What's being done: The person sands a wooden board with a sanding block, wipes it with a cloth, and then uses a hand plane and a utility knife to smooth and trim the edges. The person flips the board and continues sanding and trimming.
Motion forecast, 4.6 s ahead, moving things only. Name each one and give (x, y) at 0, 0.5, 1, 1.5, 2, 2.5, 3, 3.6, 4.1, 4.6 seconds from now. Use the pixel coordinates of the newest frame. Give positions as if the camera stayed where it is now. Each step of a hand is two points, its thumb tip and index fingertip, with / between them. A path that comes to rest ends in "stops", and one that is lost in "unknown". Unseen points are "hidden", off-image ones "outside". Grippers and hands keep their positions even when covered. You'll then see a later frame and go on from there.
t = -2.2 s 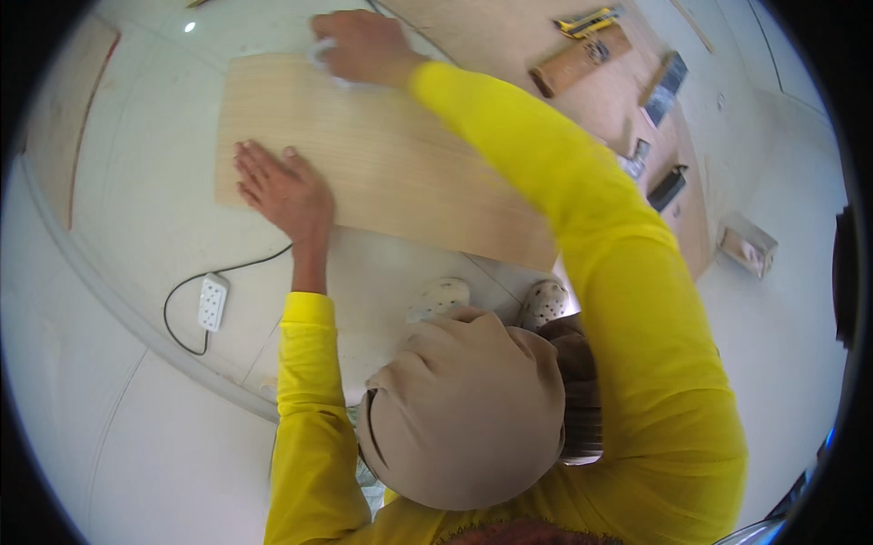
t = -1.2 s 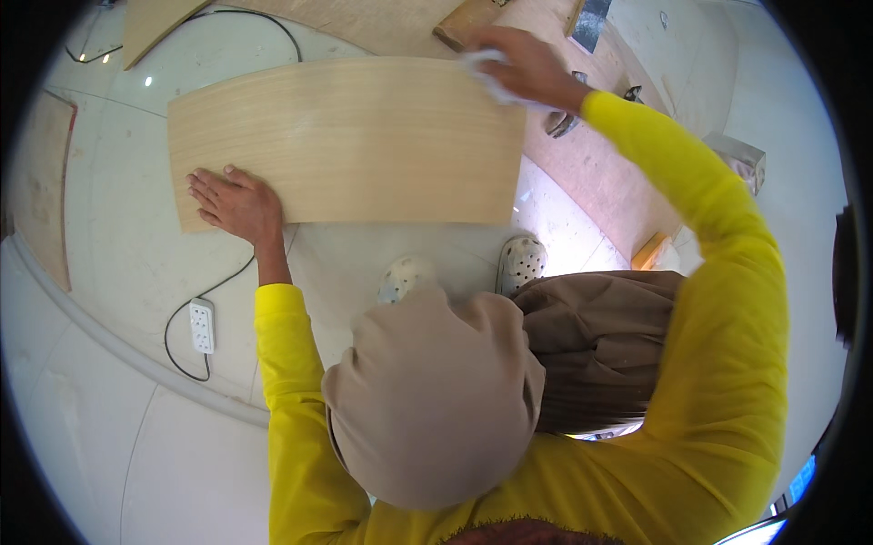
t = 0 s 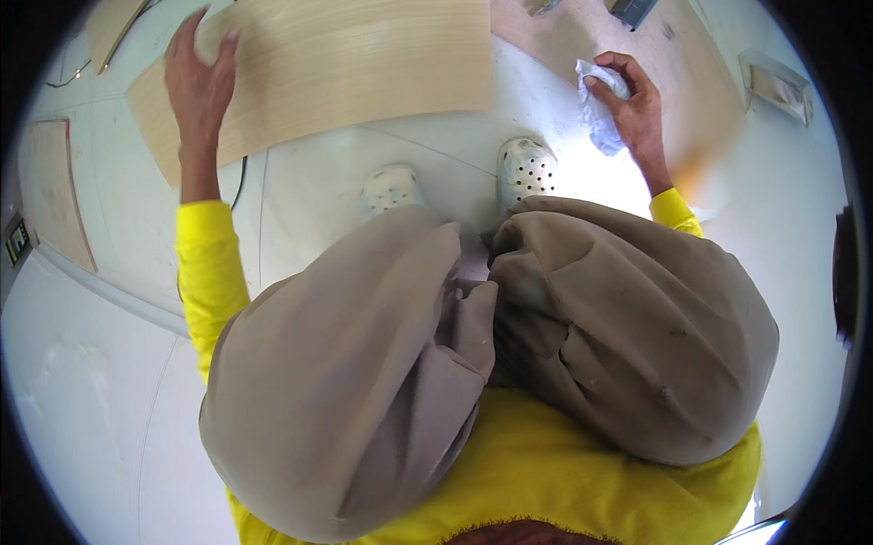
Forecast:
wide light wooden board: (321, 61) (559, 71) (499, 208) (499, 208) (499, 208) (302, 48) (282, 32) (641, 542) (641, 542) (436, 192)
crumpled white cloth: (600, 106) (548, 92) (583, 79) stops
left hand: (239, 28)/(207, 16) outside outside outside (699, 136)/(690, 120) outside (285, 5)/outside unknown
right hand: (584, 83)/(590, 65) (526, 83)/(541, 66) (593, 143)/(602, 138) (610, 262)/(608, 254) (547, 298)/(551, 295) (521, 321)/(529, 323) (506, 318)/(518, 333) (481, 289)/(488, 316) (473, 278)/(486, 310) (473, 277)/(489, 303)

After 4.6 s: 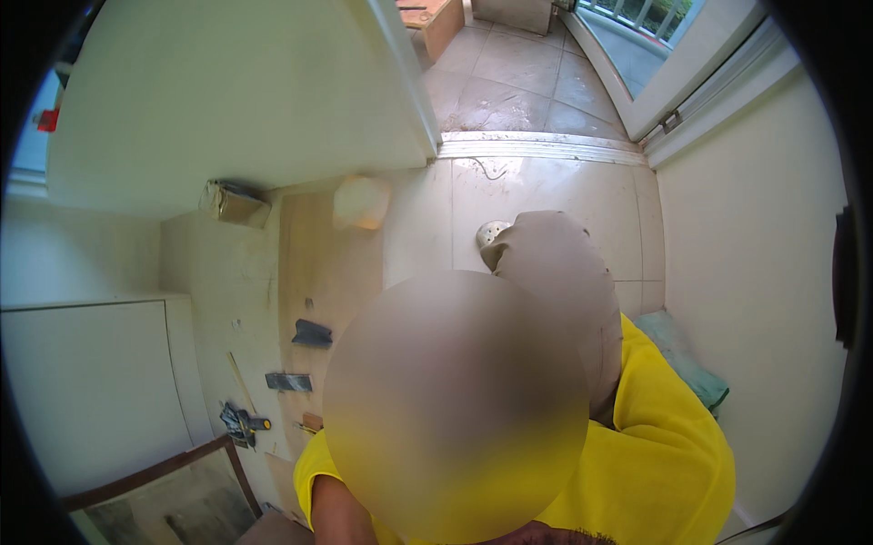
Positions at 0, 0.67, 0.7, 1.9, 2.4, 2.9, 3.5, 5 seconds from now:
wide light wooden board: (428, 430) (429, 429) (433, 429) (273, 467) (258, 398) (294, 374) (293, 416) (434, 468)
left hand: outside (377, 438)/(368, 447) (384, 439)/(377, 449) (242, 534)/(235, 514) (249, 484)/(246, 466) (292, 449)/(289, 435) (325, 499)/(319, 478) (479, 526)/(468, 518)
right hand: (568, 275)/(588, 248) (494, 304)/(490, 275) (495, 305)/(490, 276) (357, 196)/(370, 183) (290, 331)/(279, 304) (283, 329)/(274, 311) (243, 379)/(240, 368) (384, 381)/(388, 401)

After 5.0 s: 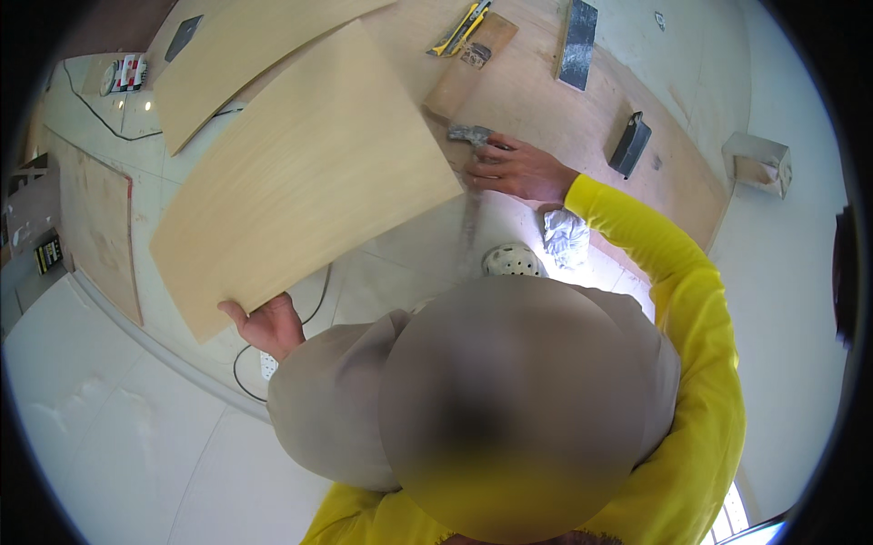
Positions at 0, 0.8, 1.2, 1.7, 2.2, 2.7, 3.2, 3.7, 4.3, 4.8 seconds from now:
wide light wooden board: (300, 177) (287, 168) (313, 157) (344, 147) (401, 111) (414, 113) (436, 116) (424, 114) stops
wooden hand plane: (469, 65) (439, 21) (429, 22) (558, 60) (584, 153) (616, 96) (631, 102) (617, 125) (631, 73) (559, 31)
metal claw hammer: (473, 170) (520, 185) stops
left hand: (218, 306)/(225, 274) (172, 318)/(179, 287) (194, 226)/(208, 202) (224, 229)/(239, 205) (298, 184)/(311, 160) (362, 185)/(367, 207) (557, 92)/(550, 60) (540, 54)/(517, 18) (527, 38)/(512, 19) (503, 27)/(490, 24)
right hand: (500, 182)/(468, 175) (463, 33)/(465, 5) (458, 35)/(459, 7) (540, 51)/(538, 39) (572, 162)/(562, 152) (603, 87)/(594, 69) (612, 102)/(632, 90) (607, 130)/(609, 115) (632, 86)/(634, 60) (536, 52)/(572, 20)

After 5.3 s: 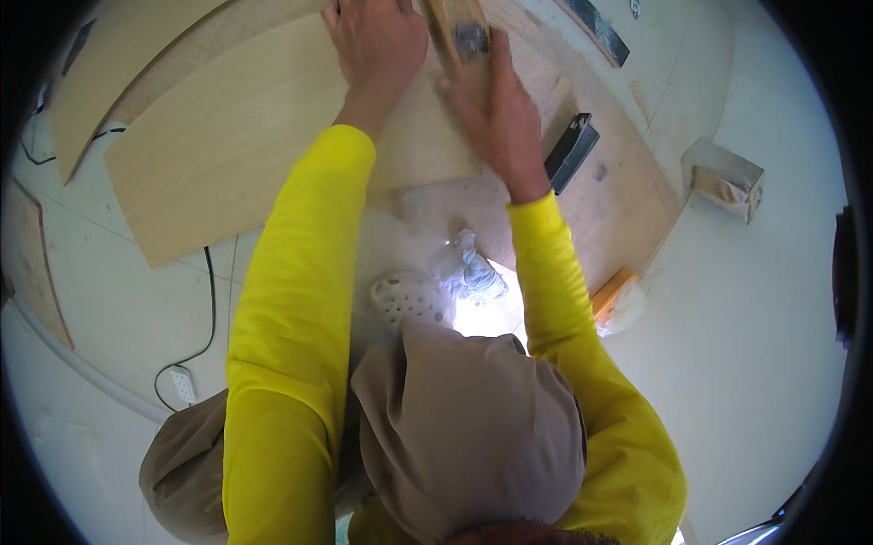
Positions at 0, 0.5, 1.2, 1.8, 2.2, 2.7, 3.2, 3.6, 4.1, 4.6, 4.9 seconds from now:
wide light wooden board: (286, 125) (288, 118) (290, 119) (289, 123) (289, 119) (282, 125) (280, 124) (271, 113) (291, 116) (291, 119) (296, 124)
wooden hand plane: (461, 30) outside (504, 85) (463, 53) (479, 5) (459, 22) (454, 117) (518, 74) (456, 70) (467, 97) (447, 156)
left hand: outside outside outside outside outside outside outside outside outside/(335, 0) stops
right hand: (441, 90)/(497, 33) (440, 17)/outside (473, 124)/(529, 69) (452, 108)/(496, 44) (457, 33)/outside (437, 38)/outside (445, 174)/(485, 105) (487, 110)/(545, 61) (440, 115)/(487, 49) (449, 147)/(490, 82) (446, 207)/(480, 142)

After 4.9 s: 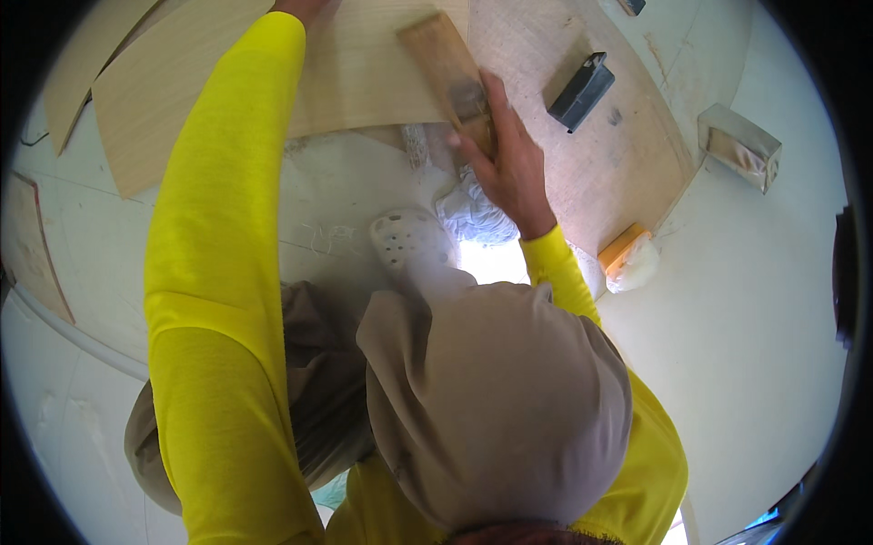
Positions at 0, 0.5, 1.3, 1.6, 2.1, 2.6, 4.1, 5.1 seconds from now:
wide light wooden board: (293, 61) (295, 60) (295, 63) (293, 46) (281, 60) (273, 56) stops
wooden hand plane: (453, 84) (447, 34) (454, 113) (569, 147) (544, 132) (457, 56) (501, 61) (442, 59)
left hand: outside outside outside outside (469, 110)/(471, 88) (399, 125)/(377, 38) (387, 111)/(367, 36) (386, 113)/(366, 38)
right hand: (451, 137)/(488, 70) (445, 86)/(479, 16) (463, 163)/(491, 98) (544, 171)/(573, 135) (523, 151)/(553, 121) (449, 108)/(482, 37) (478, 112)/(517, 48) (447, 108)/(471, 37)

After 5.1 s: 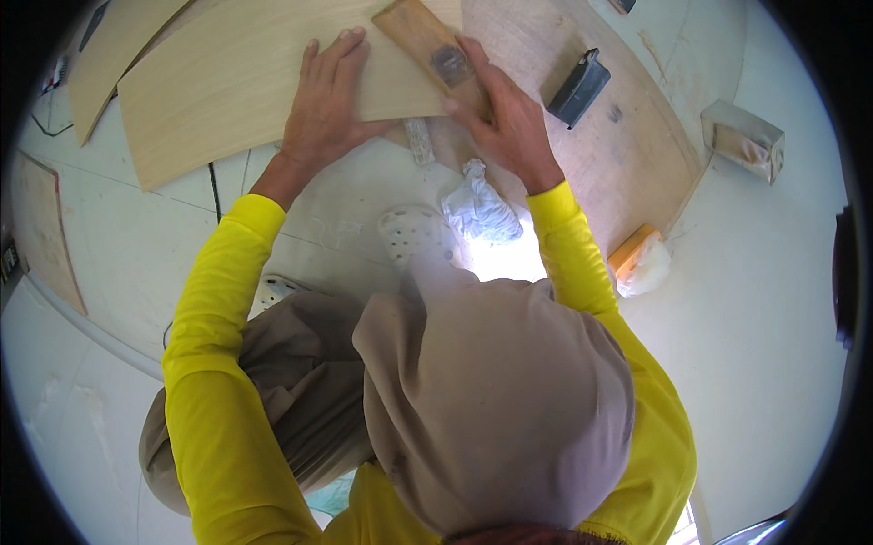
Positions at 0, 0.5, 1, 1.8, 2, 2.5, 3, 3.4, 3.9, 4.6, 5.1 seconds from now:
wooden hand plane: (435, 57) (436, 48) (527, 106) (424, 50) (444, 75) (430, 46) (579, 156) (595, 163) (569, 202) stops
yellow and black utility knife: hidden hidden hidden hidden hidden hidden hidden hidden outside (455, 17) (513, 114)
left hand: (390, 115)/(369, 44) (389, 115)/(367, 46) (386, 112)/(399, 47) (372, 120)/(373, 60) (372, 117)/(365, 57) (371, 116)/(367, 58) (409, 117)/(436, 68) (448, 87)/(468, 69) (468, 77)/(473, 30) (459, 65)/(451, 8) outside
right hand: (447, 107)/(465, 39) (450, 98)/(465, 30) (508, 145)/(547, 95) (451, 101)/(452, 31) (462, 126)/(468, 58) (454, 97)/(461, 30) (549, 178)/(594, 146) (571, 177)/(605, 175) (564, 23)/outside outside (507, 121)/(521, 82)

